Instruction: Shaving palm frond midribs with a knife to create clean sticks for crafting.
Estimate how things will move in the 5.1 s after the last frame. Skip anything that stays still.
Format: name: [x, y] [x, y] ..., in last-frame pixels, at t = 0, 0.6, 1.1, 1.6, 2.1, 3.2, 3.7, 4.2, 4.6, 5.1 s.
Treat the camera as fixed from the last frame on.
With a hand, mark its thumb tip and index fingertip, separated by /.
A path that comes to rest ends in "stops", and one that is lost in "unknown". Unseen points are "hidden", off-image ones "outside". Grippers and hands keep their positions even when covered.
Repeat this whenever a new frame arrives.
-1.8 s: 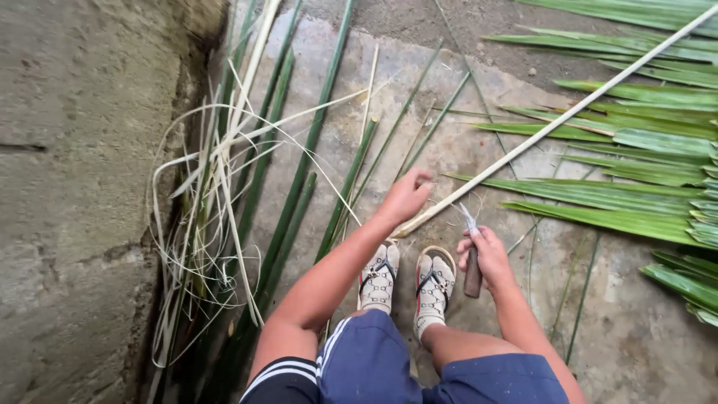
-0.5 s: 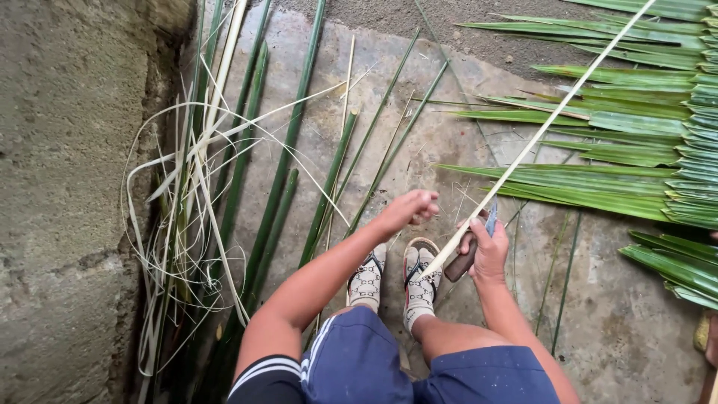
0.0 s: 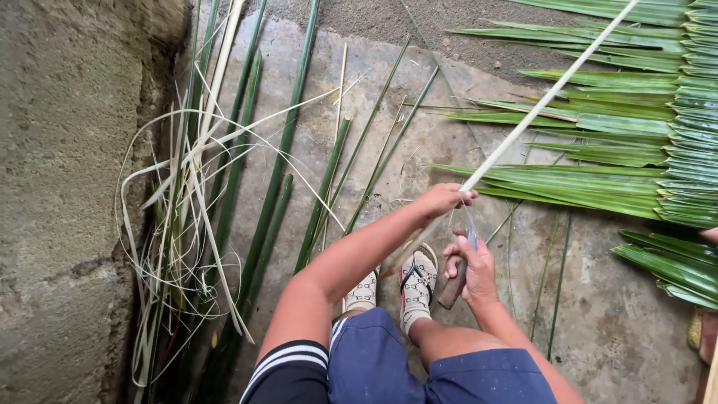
wooden-handled knife: [461, 269] [470, 279] [439, 244] [447, 241] [444, 149] [407, 229] [433, 297] [434, 164] [416, 212] [418, 301]
long green and pale palm midrib: [527, 121] [511, 100] [454, 115] [417, 112] [441, 110] [414, 110] [377, 89] [427, 113] [426, 114] [389, 94]
pale pointed midrib shaving: hidden hidden hidden hidden hidden [418, 172] [436, 105] stops
shorter pale midrib shaving: hidden hidden hidden hidden hidden hidden hidden hidden [427, 190] [420, 245]
left hand: [470, 194]/[473, 195] [430, 191]/[440, 185] [455, 149]/[454, 123] [408, 26]/[424, 10] [455, 51]/[466, 39] [430, 45]/[438, 43] outside/[392, 0] [450, 21]/[465, 18] [445, 15]/[462, 7] outside/[397, 11]
right hand: [462, 238]/[457, 232] [485, 263]/[458, 267] [416, 250]/[424, 225] [443, 247]/[433, 223] [453, 154]/[466, 171] [413, 224]/[425, 234] [431, 294]/[440, 295] [443, 161]/[450, 182] [424, 210]/[436, 223] [414, 309]/[426, 298]

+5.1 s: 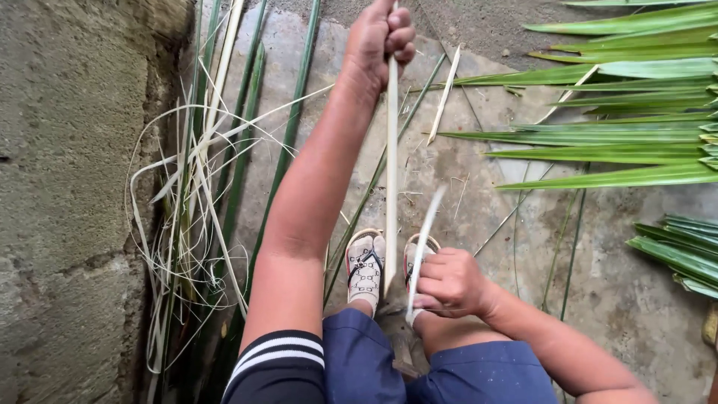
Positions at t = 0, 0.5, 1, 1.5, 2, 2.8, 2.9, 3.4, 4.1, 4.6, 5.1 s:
wooden-handled knife: [420, 299] [488, 204] [481, 181] [468, 218] [463, 231] [463, 236] [459, 237] [441, 236] [507, 211] [585, 311] [534, 263]
long green and pale palm midrib: [393, 90] [413, 91] [527, 111] [535, 173] [557, 154] [563, 134] [557, 137] [546, 119] [463, 79] [449, 79] [444, 83]
pale pointed midrib shaving: [444, 95] [444, 95] [444, 95] [444, 95] [444, 95] [448, 89] [428, 71] [206, 99] stops
shorter pale midrib shaving: [425, 241] [436, 151] [436, 151] [436, 151] [436, 151] [448, 109] [434, 95] [268, 91] stops
thin green palm strip: [468, 103] [468, 103] [468, 103] [468, 103] [468, 103] [468, 103] [468, 103] [468, 103] [458, 91] [499, 121] [525, 155]
left hand: outside/[400, 5] [447, 10]/[464, 12] [459, 160]/[464, 141] [421, 191]/[418, 180] [416, 158]/[414, 161] [431, 143]/[427, 137] [407, 139]/[403, 129] [395, 240]/[399, 235] [380, 217]/[380, 204] [370, 210]/[373, 200] [365, 209]/[365, 190]
right hand: [414, 307]/[427, 295] [463, 201]/[458, 198] [505, 153]/[471, 140] [458, 201]/[462, 199] [455, 209]/[461, 207] [452, 217]/[456, 217] [451, 217]/[456, 217] [436, 208]/[437, 214] [498, 219]/[507, 221] [569, 316]/[576, 321] [558, 333]/[569, 334]

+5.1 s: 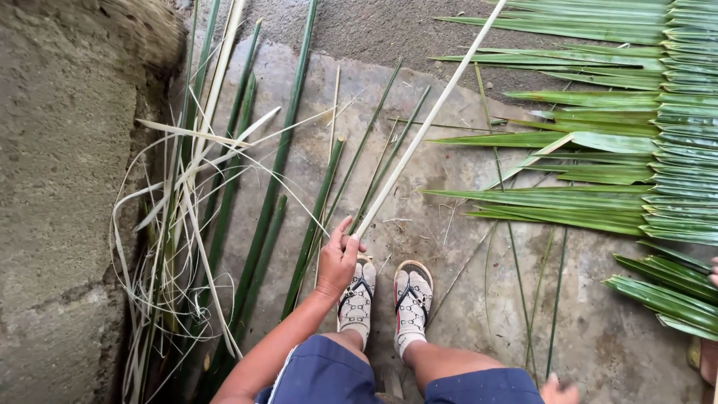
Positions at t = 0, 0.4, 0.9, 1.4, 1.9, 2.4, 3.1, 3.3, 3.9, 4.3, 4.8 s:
wooden-handled knife: [523, 291] [457, 235] [500, 224] [470, 231] [464, 233] [459, 275] [447, 272] [458, 263] [505, 228] [546, 207] [478, 237]
long green and pale palm midrib: [432, 118] [458, 121] [577, 148] [543, 143] [546, 147] [535, 156] [550, 139] [560, 133] [561, 147] [547, 180] [519, 174]
long flexible pale pith strip: hidden hidden hidden hidden hidden hidden hidden hidden [462, 233] [463, 232] [419, 262]
left hand: [355, 240]/[355, 221] [360, 252]/[358, 225] [433, 243]/[440, 236] [395, 266]/[391, 255] [400, 282]/[406, 269] [399, 269]/[404, 264] [397, 267]/[395, 268] [396, 267]/[392, 270] [382, 280]/[368, 286] [345, 292]/[344, 287] [404, 246]/[408, 243]
right hand: [549, 357]/[559, 358] [452, 235]/[448, 214] [495, 210]/[492, 205] [466, 210]/[462, 214] [456, 217]/[453, 217] [455, 248]/[449, 249] [434, 245]/[431, 243] [446, 235]/[444, 235] [508, 194]/[505, 199] [554, 187]/[554, 195] [478, 207]/[479, 209]

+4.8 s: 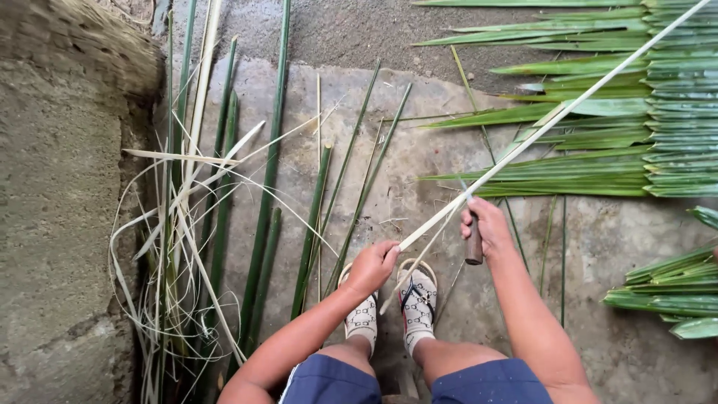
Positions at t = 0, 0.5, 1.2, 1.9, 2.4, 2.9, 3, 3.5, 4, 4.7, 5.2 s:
wooden-handled knife: [472, 229] [468, 229] [507, 200] [427, 238] [501, 191] [489, 179] [494, 176] [487, 168] [496, 148] [540, 150] [498, 203]
long green and pale palm midrib: [505, 163] [479, 174] [473, 195] [422, 199] [414, 234] [439, 191] [436, 196] [403, 225] [393, 234] [377, 241] [377, 241]
long flexible pale pith strip: [417, 260] [394, 260] [389, 272] [340, 292] [361, 279] [312, 220] [321, 224] [302, 235] [309, 240] [307, 251] [236, 286]
left hand: [398, 248]/[402, 244] [370, 265]/[374, 261] [282, 354]/[287, 351] [342, 286]/[350, 288] [302, 356]/[302, 363] [347, 280]/[357, 281] [351, 282]/[361, 286] [319, 328]/[327, 334] [290, 383]/[300, 366] [285, 387]/[274, 347] [135, 383]/[164, 365]
right hand: [469, 200]/[470, 201] [464, 196]/[464, 196] [503, 174]/[492, 174] [427, 204]/[424, 206] [501, 161]/[489, 160] [490, 151]/[479, 148] [490, 149]/[484, 146] [480, 143]/[479, 143] [487, 120]/[485, 121] [540, 118]/[533, 113] [506, 178]/[496, 174]

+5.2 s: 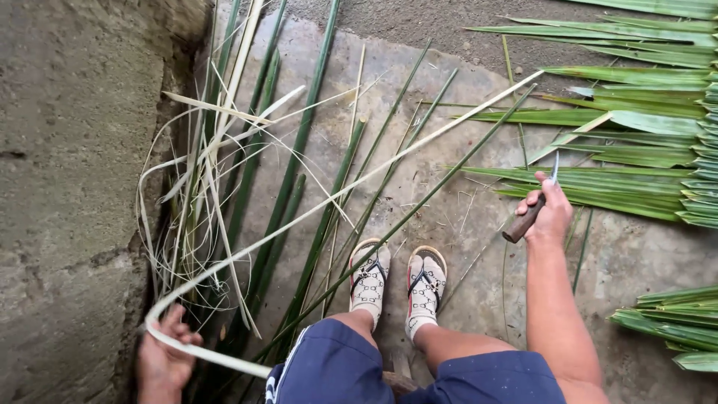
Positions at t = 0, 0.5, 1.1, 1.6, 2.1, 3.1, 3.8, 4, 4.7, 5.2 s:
wooden-handled knife: [534, 205] [511, 217] [500, 234] [498, 229] [480, 245] [464, 225] [447, 231] [438, 230] [439, 205] [428, 217]
long green and pale palm midrib: [393, 231] [393, 231] [393, 231] [393, 231] [392, 235] [404, 237] [389, 217] [375, 244] [379, 255] [378, 246]
long flexible pale pith strip: [258, 245] [349, 73] [385, 69] [99, 54] [174, 110] stops
left hand: [154, 318]/[182, 307] [363, 154]/[344, 129] [392, 172]/[374, 175] [141, 220]/[116, 210] [390, 230]/[390, 209] [389, 252]/[394, 254] [376, 239]/[383, 242] [357, 272]/[362, 276] [360, 286]/[359, 279] [398, 220]/[407, 216]
right hand: [548, 181]/[538, 176] [518, 193]/[513, 185] [502, 211]/[497, 203] [499, 206]/[493, 201] [469, 229]/[481, 222] [460, 198]/[459, 199] [445, 199]/[443, 202] [442, 193]/[431, 199] [429, 180]/[430, 182] [446, 198]/[419, 199]

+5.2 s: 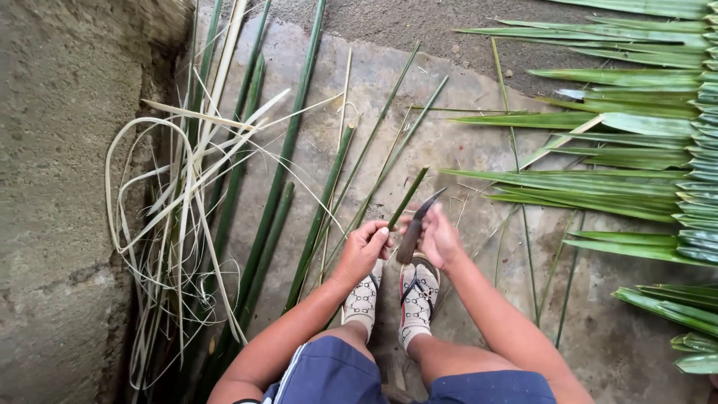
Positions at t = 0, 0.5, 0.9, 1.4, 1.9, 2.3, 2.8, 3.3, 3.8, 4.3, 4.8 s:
wooden-handled knife: [416, 224] [440, 187] [442, 180] [445, 180] [445, 186] [441, 190] [442, 185] [436, 191] [414, 204] [415, 207] [457, 191]
long green and pale palm midrib: [365, 256] [377, 253] [380, 254] [384, 254] [384, 257] [381, 258] [384, 254] [387, 250] [389, 240] [397, 234] [424, 218]
left hand: [385, 229]/[394, 225] [386, 239]/[397, 240] [388, 242]/[399, 243] [390, 245]/[400, 247] [391, 248]/[399, 253] [388, 249]/[395, 253] [391, 245]/[398, 249] [388, 244]/[392, 256] [397, 234]/[400, 244] [398, 234]/[403, 252] [394, 243]/[396, 261]
right hand: [434, 205]/[407, 206] [418, 192]/[427, 193] [412, 188]/[426, 189] [416, 190]/[430, 190] [419, 189]/[429, 198] [419, 187]/[429, 199] [417, 191]/[429, 195] [414, 190]/[421, 205] [397, 202]/[409, 217] [397, 209]/[408, 212] [433, 184]/[441, 192]

